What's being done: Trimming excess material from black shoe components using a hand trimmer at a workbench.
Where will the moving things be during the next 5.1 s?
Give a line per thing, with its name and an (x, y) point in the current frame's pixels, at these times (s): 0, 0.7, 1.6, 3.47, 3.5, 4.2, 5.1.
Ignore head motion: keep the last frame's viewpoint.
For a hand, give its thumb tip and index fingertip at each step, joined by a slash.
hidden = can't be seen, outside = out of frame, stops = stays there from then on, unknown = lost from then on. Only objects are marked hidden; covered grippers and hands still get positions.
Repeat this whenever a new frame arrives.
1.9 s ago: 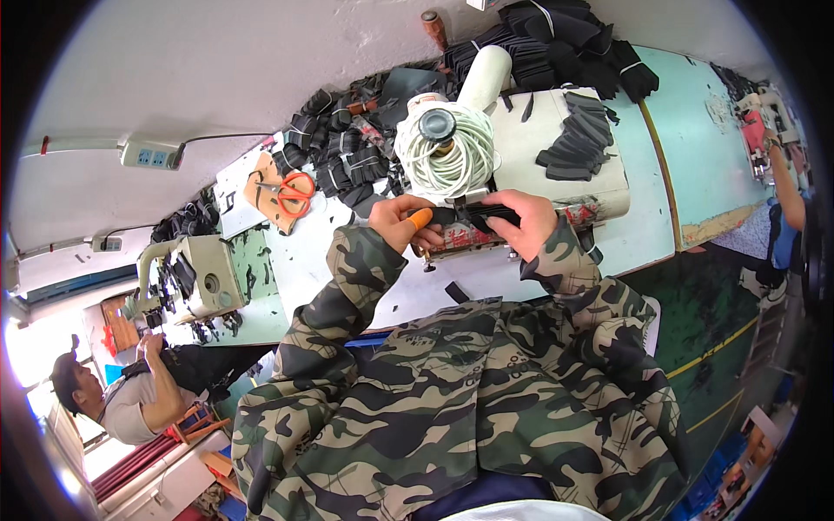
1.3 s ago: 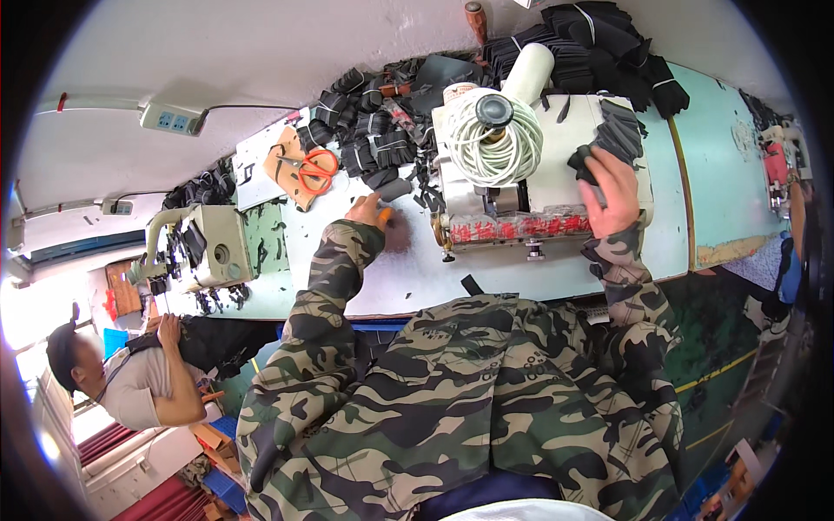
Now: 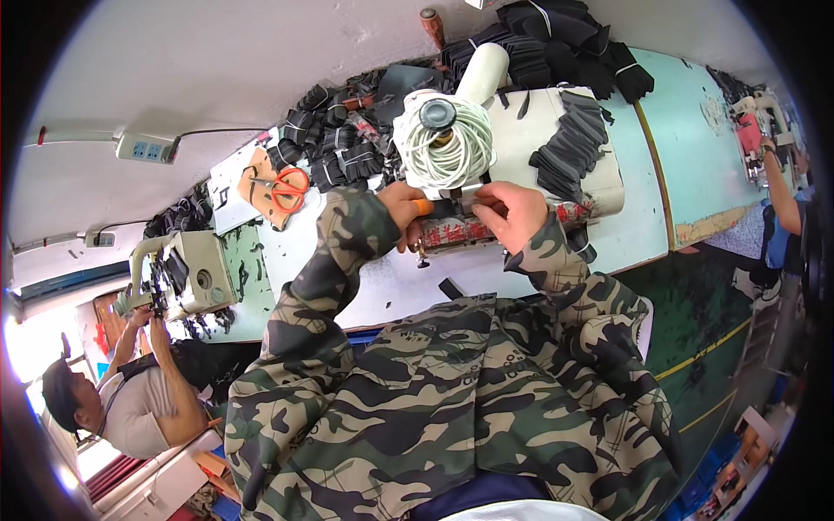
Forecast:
batch of black shoe pieces: (571, 146) (571, 146) (580, 140) (455, 345) (446, 343) (368, 325) (331, 270)
single black shoe piece: (443, 208) (457, 219) hidden hidden hidden hidden hidden
left hand: (432, 203)/(433, 217) (447, 224)/(455, 235) (523, 276)/(522, 238) (472, 331)/(490, 306) (473, 326)/(491, 304) (462, 308)/(451, 274) (335, 208)/(331, 208)
right hand: (479, 208)/(480, 194) (460, 224)/(461, 231) (600, 136)/(604, 109) (455, 362)/(451, 333) (453, 360)/(448, 331) (433, 324)/(436, 291) (410, 273)/(411, 252)

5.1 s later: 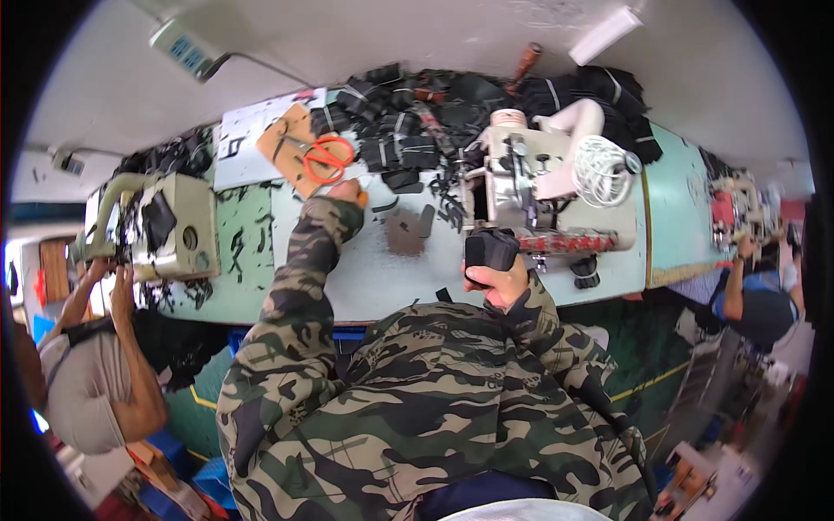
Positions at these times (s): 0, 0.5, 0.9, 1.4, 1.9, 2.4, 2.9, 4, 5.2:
batch of black shoe pieces: (491, 250) (541, 287) (583, 307) (573, 323) (576, 295) (588, 270) (575, 267) (583, 276) (583, 276)
banded bundle of black shoe pieces: (585, 272) (585, 272) (585, 272) (585, 272) (585, 272) (585, 272) (566, 269) stops
stack of black shoe pieces: hidden hidden hidden hidden hidden hidden hidden (381, 129) (439, 269)
left hand: (366, 192)/(359, 192) (489, 258)/(495, 252) (523, 263)/(529, 270) (499, 281)/(496, 282) (546, 323)/(556, 301) (451, 315)/(438, 289) (534, 278)/(524, 262) (395, 135)/(398, 117) (432, 254)/(425, 251)
right hand: (474, 272)/(472, 253) (492, 302)/(485, 278) (532, 299)/(539, 284) (529, 331)/(526, 315) (543, 296)/(551, 280) (561, 267)/(571, 257) (551, 269)/(563, 258) (465, 303)/(470, 280) (442, 249)/(430, 261)

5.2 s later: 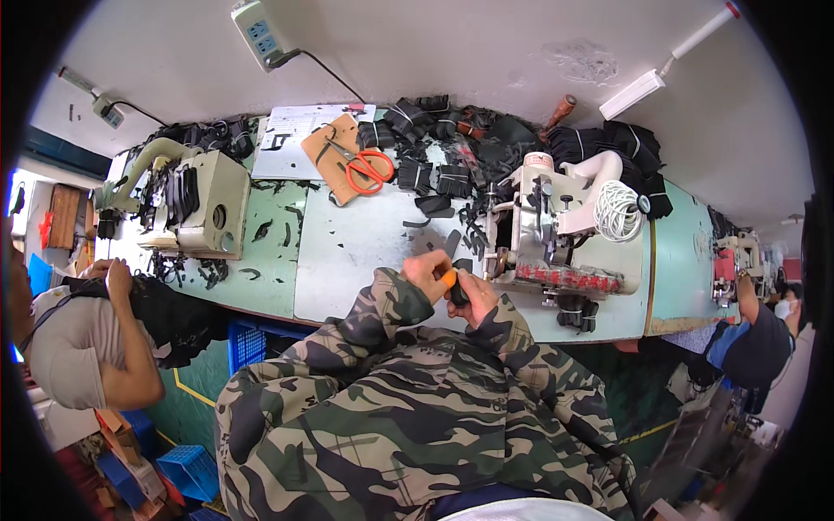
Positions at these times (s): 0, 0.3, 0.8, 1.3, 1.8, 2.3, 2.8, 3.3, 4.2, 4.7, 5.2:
stack of black shoe pieces: (457, 289) (468, 315) (459, 305) (428, 236) (429, 239) (427, 246) (434, 243) (429, 252) (432, 282) (396, 248) (392, 253)
white rubber band: (450, 279) (394, 226) hidden hidden hidden hidden hidden (386, 213) stops
left hand: (453, 274)/(447, 271) (402, 224)/(395, 224) (437, 265)/(441, 258) (379, 235)/(372, 231) (394, 230)/(386, 225) (415, 259)/(416, 232) (420, 289)/(421, 276) (427, 261)/(420, 260) (416, 284)/(425, 274) (405, 242)/(409, 249) (403, 244)/(404, 261)
right hand: (463, 271)/(448, 281) (474, 307)/(464, 316) (450, 317)/(459, 296) (435, 255)/(444, 220) (436, 260)/(443, 237) (434, 259)/(442, 240) (426, 254)/(436, 244) (430, 276)/(433, 257) (434, 286)/(435, 274) (425, 262)/(426, 253) (439, 251)/(441, 239)

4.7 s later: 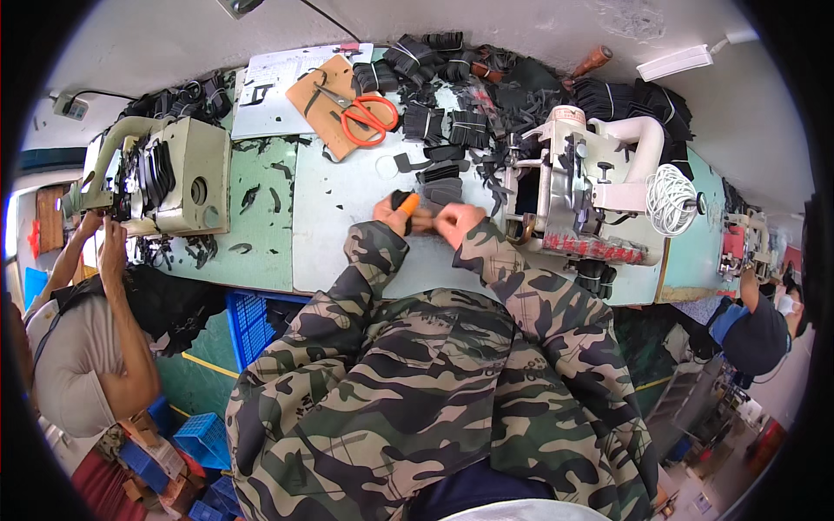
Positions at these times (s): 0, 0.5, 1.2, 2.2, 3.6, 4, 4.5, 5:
stack of black shoe pieces: (401, 204) (397, 210) (455, 217) (570, 278) (630, 251) (616, 211) (617, 241) (446, 216)
left hand: (412, 198)/(416, 205) (409, 200)/(410, 217) (472, 221)/(473, 221) (577, 260)/(575, 266) (647, 266)/(643, 234) (603, 223)/(617, 171) (620, 248)/(615, 233) (434, 224)/(431, 207)
right hand: (435, 222)/(436, 211) (451, 207)/(453, 194) (484, 227)/(482, 206) (596, 300)/(596, 291) (628, 269)/(614, 258) (615, 229)/(629, 214) (613, 267)/(628, 242) (458, 244)/(470, 215)

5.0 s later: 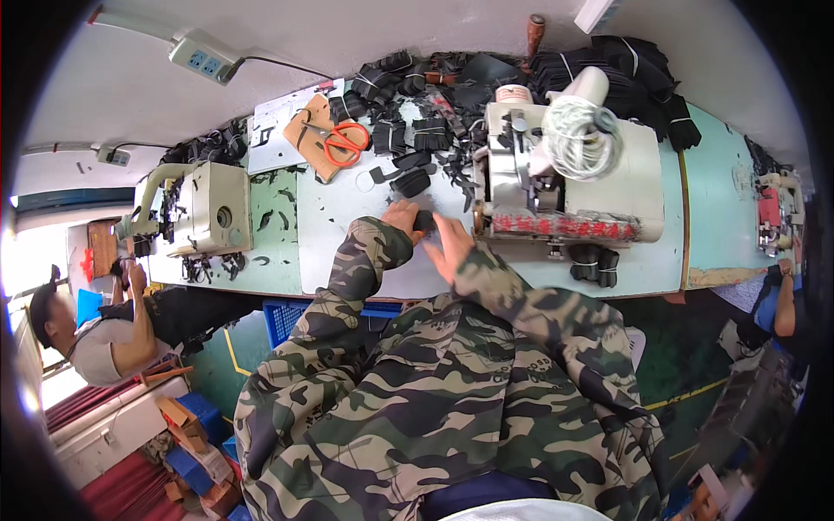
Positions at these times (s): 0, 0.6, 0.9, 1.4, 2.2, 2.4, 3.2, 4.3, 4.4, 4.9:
stack of black shoe pieces: (424, 220) (428, 210) (429, 224) (509, 233) (503, 217) (492, 217) (497, 207) (524, 213) (532, 211) (541, 211)
left hand: (420, 230)/(416, 215) (417, 220)/(419, 201) (422, 231)/(425, 212) (500, 225)/(509, 220) (504, 195)/(500, 220) (491, 195)/(488, 213) (493, 180)/(500, 190) (496, 191)/(501, 201) (492, 189)/(496, 199) (491, 196)/(497, 207)
right hand: (431, 243)/(439, 215) (425, 211)/(440, 191) (427, 229)/(437, 212) (515, 237)/(515, 219) (524, 207)/(522, 210) (527, 210)/(526, 209) (550, 212)/(547, 201) stops

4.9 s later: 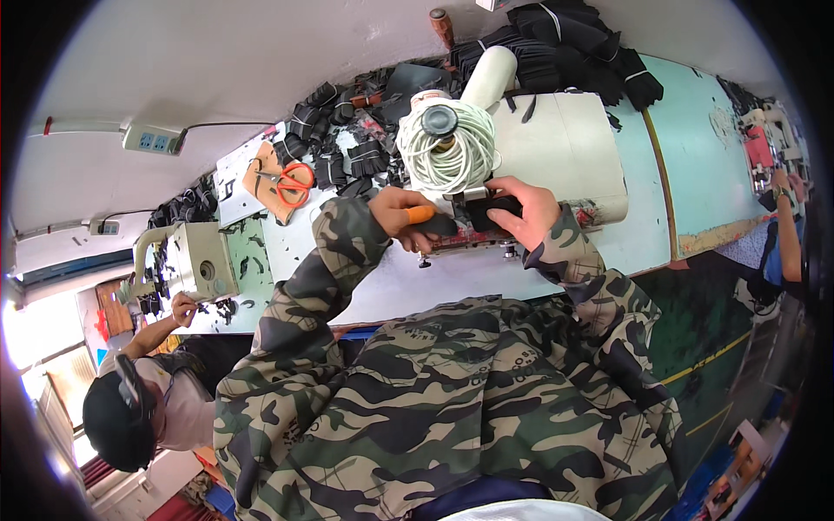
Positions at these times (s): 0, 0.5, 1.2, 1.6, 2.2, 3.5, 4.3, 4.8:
stack of black shoe pieces: (487, 214) (499, 213) (456, 243) (453, 240) (447, 241) (449, 237) (450, 223) (435, 218)
left hand: (432, 208)/(442, 218) (432, 203)/(440, 211) (481, 269)/(456, 230) (447, 256)/(447, 228) (442, 259)/(447, 236) (430, 211)/(448, 231) (429, 203)/(443, 213) (421, 198)/(431, 208)
right hand: (495, 212)/(493, 196) (497, 213)/(495, 196) (462, 253)/(464, 232) (447, 259)/(467, 215) (469, 243)/(471, 222) (459, 222)/(465, 224) (481, 212)/(478, 201) (493, 214)/(491, 203)

